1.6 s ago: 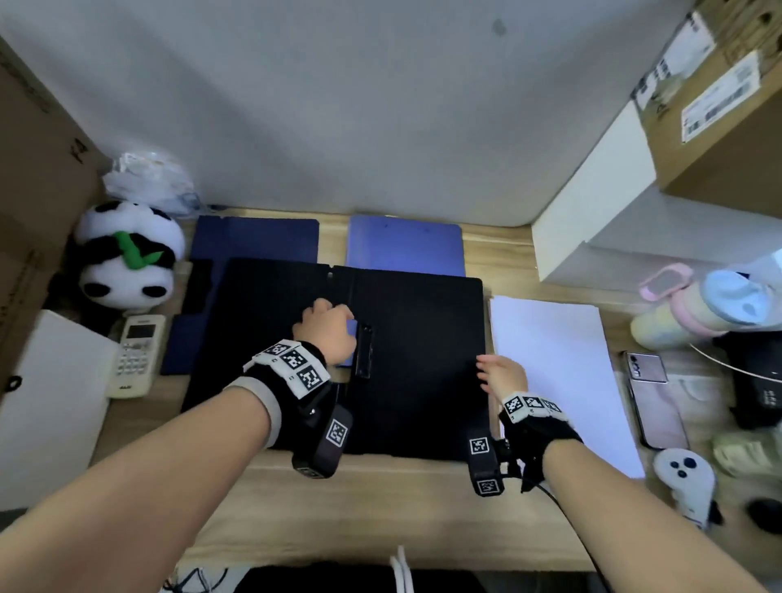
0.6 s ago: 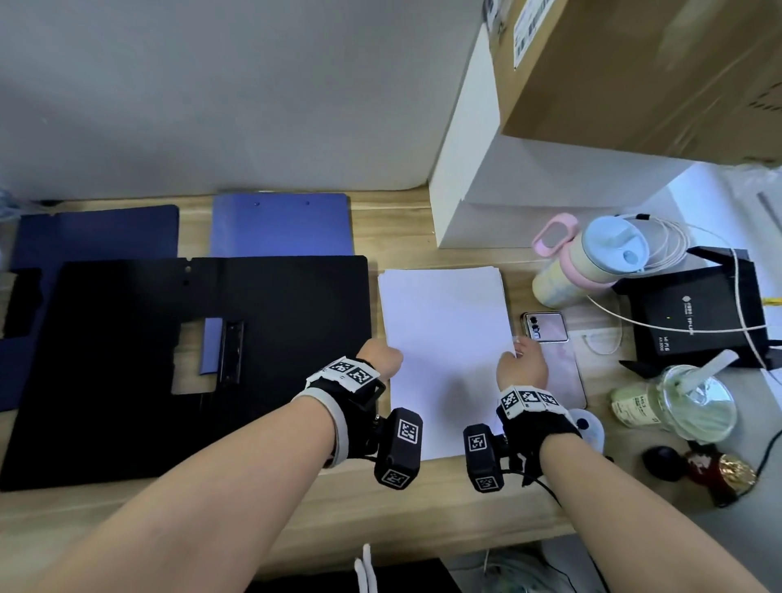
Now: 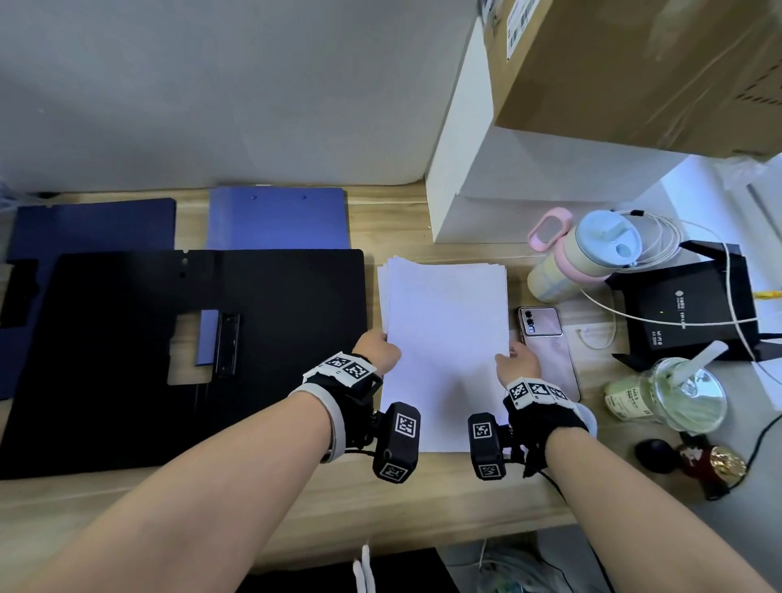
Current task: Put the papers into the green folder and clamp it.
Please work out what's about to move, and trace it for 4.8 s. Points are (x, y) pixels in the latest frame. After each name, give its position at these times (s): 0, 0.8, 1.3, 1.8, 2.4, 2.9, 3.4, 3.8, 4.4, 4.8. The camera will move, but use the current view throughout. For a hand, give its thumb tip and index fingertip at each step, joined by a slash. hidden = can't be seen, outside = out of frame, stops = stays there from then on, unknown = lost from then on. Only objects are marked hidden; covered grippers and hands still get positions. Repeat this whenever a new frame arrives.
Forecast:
green folder with black inside: (195, 357) (195, 357) (195, 357) (195, 357) (195, 357) (195, 357) (152, 353) (162, 349) stops
stack of white paper: (445, 352) (396, 285) (281, 275) (282, 274) (300, 263) (276, 331) (300, 341) (298, 340) (298, 339) (284, 340)
left hand: (390, 356)/(400, 351) (321, 322)/(338, 291) (258, 286)/(254, 265) (259, 298)/(259, 283) (259, 290)/(266, 278) (253, 325)/(253, 317) (227, 348)/(213, 361) (244, 341)/(214, 358) (233, 341)/(219, 359) (232, 341)/(217, 358)
right hand: (506, 361)/(495, 354) (440, 303)/(441, 298) (327, 287)/(346, 265) (335, 260)/(346, 247) (347, 292)/(352, 279) (343, 331)/(346, 325) (362, 344)/(368, 335) (357, 343)/(371, 338) (359, 343)/(368, 336) (344, 342)/(364, 328)

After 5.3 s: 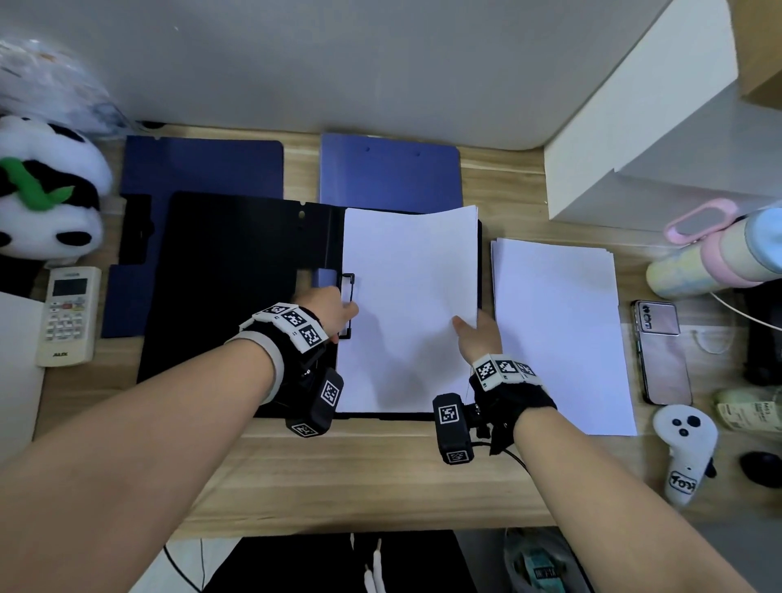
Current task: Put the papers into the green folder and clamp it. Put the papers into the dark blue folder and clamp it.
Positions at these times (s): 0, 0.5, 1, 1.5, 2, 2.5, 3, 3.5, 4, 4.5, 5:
green folder with black inside: (279, 298) (276, 308) (253, 316) (218, 315) (409, 359) (419, 345) (412, 279) (392, 212) (389, 205) (400, 195) (400, 195)
dark blue folder with black inside: (199, 170) (199, 170) (199, 170) (199, 170) (199, 170) (199, 170) (199, 170) (199, 170) (199, 170) (199, 170) (230, 239)
stack of white paper: (408, 311) (392, 312) (392, 312) (392, 312) (392, 312) (353, 310) (340, 248) (332, 212) (336, 217) (337, 210) (337, 210)
left hand: (347, 306)/(336, 325) (273, 295)/(278, 317) (160, 333)/(134, 326) (155, 206)/(160, 254) (350, 250)/(359, 273) (344, 360)/(349, 367) (338, 316)/(342, 298) (337, 270)/(313, 243) (332, 282)/(320, 243) (211, 267)/(201, 255) (146, 290)/(127, 279)
right hand: (455, 316)/(468, 305) (413, 303)/(401, 295) (286, 328)/(286, 329) (312, 314)/(299, 313) (526, 274)/(474, 297) (485, 338)/(481, 345) (472, 291)/(479, 283) (456, 245)/(459, 245) (458, 252)/(461, 256) (330, 238)/(327, 234) (267, 268)/(280, 275)

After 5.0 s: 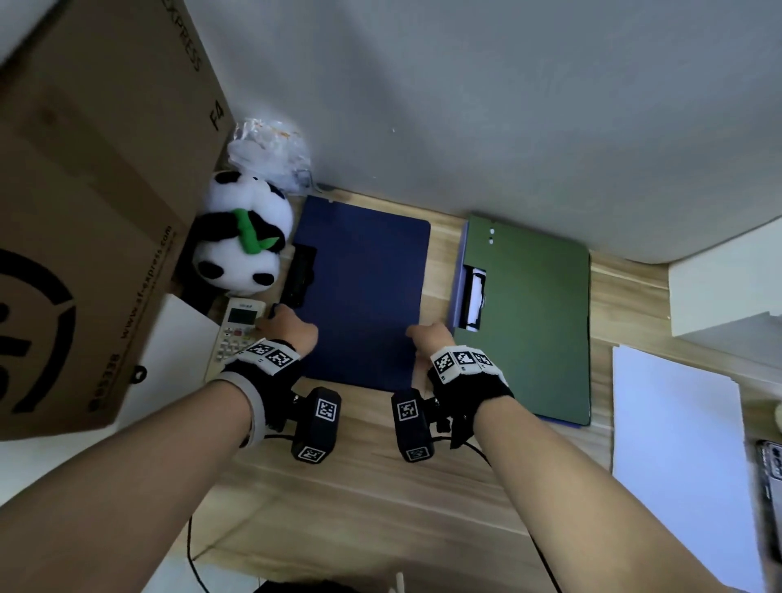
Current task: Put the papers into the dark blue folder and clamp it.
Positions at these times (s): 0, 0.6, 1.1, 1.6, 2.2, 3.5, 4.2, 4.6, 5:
dark blue folder with black inside: (358, 291) (364, 279) (504, 351) (550, 396) (519, 396) (441, 385) stops
stack of white paper: (682, 455) (682, 455) (682, 455) (682, 455) (682, 455) (682, 455) (689, 469) (700, 451) (720, 346)
left hand: (304, 332)/(284, 317) (295, 276)/(273, 291) (443, 349)/(427, 363) (478, 417)/(456, 409) (488, 359)/(493, 269) (526, 412)/(516, 401) (651, 460)/(640, 458) (646, 458)/(660, 447) (602, 369)/(629, 359)
right hand: (409, 333)/(412, 339) (420, 340)/(415, 350) (573, 417)/(559, 422) (647, 449)/(628, 447) (500, 395)/(468, 395) (657, 455)/(644, 441) (734, 483)/(735, 471) (738, 472)/(734, 458) (710, 394)/(710, 390)

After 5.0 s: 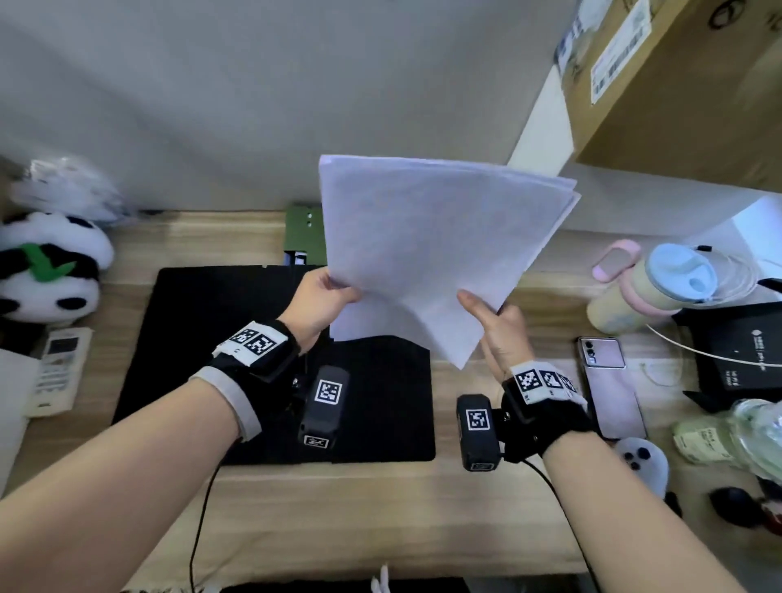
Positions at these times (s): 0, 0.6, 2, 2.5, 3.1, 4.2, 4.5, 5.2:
dark blue folder with black inside: (275, 361) (275, 361) (242, 354) (242, 354) (248, 354) (206, 358) (234, 363) (410, 370)
stack of white paper: (434, 251) (381, 284) (346, 349) (339, 348) (318, 350) (318, 350) (318, 350) (347, 364)
left hand: (362, 299)/(371, 283) (331, 303)/(339, 289) (304, 352)/(289, 373) (305, 352)/(288, 374) (270, 354)/(260, 377) (115, 331)/(108, 358) (201, 272)/(199, 320) (325, 372)/(318, 392)
right hand: (456, 297)/(457, 294) (421, 312)/(428, 316) (409, 366)/(414, 356) (402, 362)/(409, 353) (413, 349)/(418, 330) (244, 363)/(232, 371) (278, 309)/(274, 327) (463, 345)/(460, 348)

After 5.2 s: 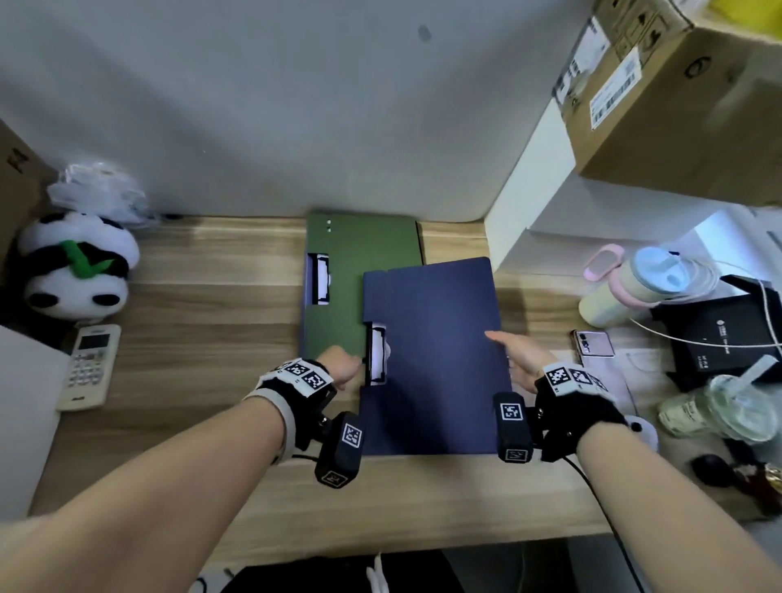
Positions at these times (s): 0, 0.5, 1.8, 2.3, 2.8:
dark blue folder with black inside: (435, 357) (428, 364) (368, 283) (324, 284) (319, 282)
stack of white paper: (378, 353) (379, 350) (322, 281) (275, 280) (272, 280)
left hand: (357, 361)/(354, 378) (375, 396)/(377, 375) (323, 310)/(314, 294) (275, 313)/(273, 294) (274, 307)/(267, 282)
right hand: (482, 333)/(477, 338) (479, 366)/(474, 370) (417, 285)/(428, 283) (366, 280)/(383, 279) (359, 287)/(382, 279)

